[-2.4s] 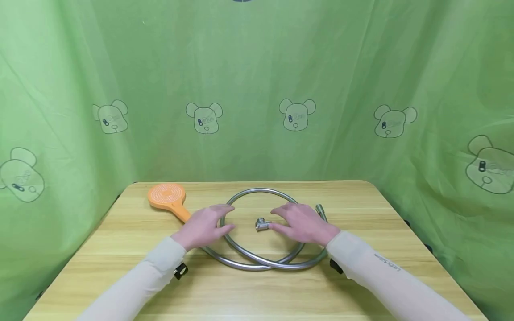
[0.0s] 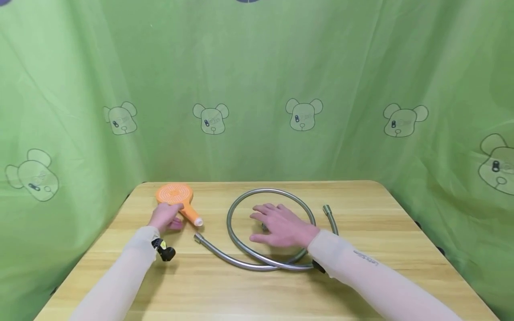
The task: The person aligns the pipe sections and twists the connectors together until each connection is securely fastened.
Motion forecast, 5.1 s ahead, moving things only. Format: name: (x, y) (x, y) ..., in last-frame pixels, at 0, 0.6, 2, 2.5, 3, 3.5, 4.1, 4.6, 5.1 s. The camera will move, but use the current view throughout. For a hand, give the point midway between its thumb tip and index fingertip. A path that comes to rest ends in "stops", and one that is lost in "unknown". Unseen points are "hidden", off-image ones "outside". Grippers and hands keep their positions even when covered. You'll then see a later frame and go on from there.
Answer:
right hand: (262, 225) (250, 230) (232, 236) (226, 243) (223, 246) (223, 246) (227, 241) stops

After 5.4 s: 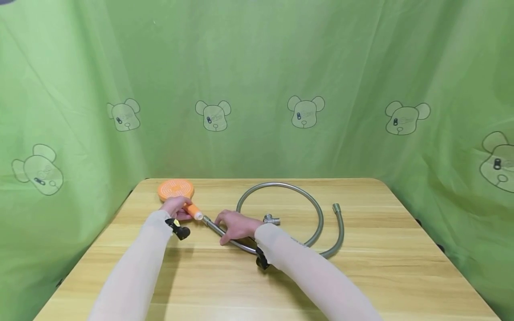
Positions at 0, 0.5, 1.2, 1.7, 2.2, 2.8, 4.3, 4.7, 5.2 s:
orange shower head: (177, 192) (176, 192) (177, 193) (176, 190) (177, 187) (173, 187) (171, 186) (170, 188) (168, 184)
left hand: (205, 205) (205, 203) (205, 203) (205, 201) (205, 200) (203, 200) (201, 196) (194, 193) (193, 189)
right hand: (231, 233) (232, 233) (231, 231) (232, 229) (231, 226) (224, 218) (222, 214) stops

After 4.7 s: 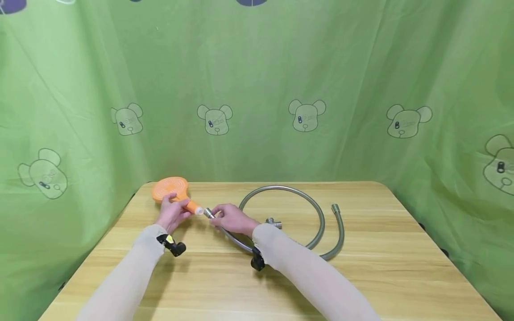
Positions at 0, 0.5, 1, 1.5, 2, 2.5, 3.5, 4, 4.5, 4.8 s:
orange shower head: (172, 191) (170, 187) (169, 184) (168, 182) (165, 180) stops

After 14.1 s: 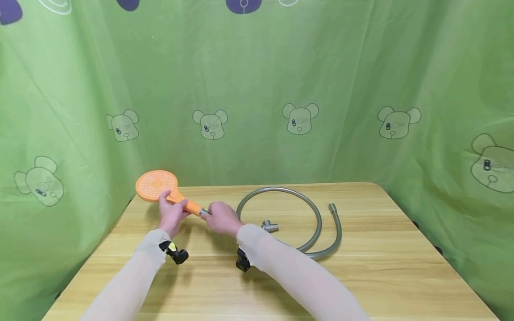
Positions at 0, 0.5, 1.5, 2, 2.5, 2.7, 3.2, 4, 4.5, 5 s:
orange shower head: (159, 187) (159, 186) (162, 191) (165, 195) (166, 198) (166, 199) stops
left hand: (192, 195) (193, 195) (194, 199) (195, 203) (195, 205) (195, 206) stops
right hand: (218, 218) (218, 217) (222, 218) (232, 213) (243, 211) (247, 211) (256, 209) (265, 208) (271, 207) (276, 205)

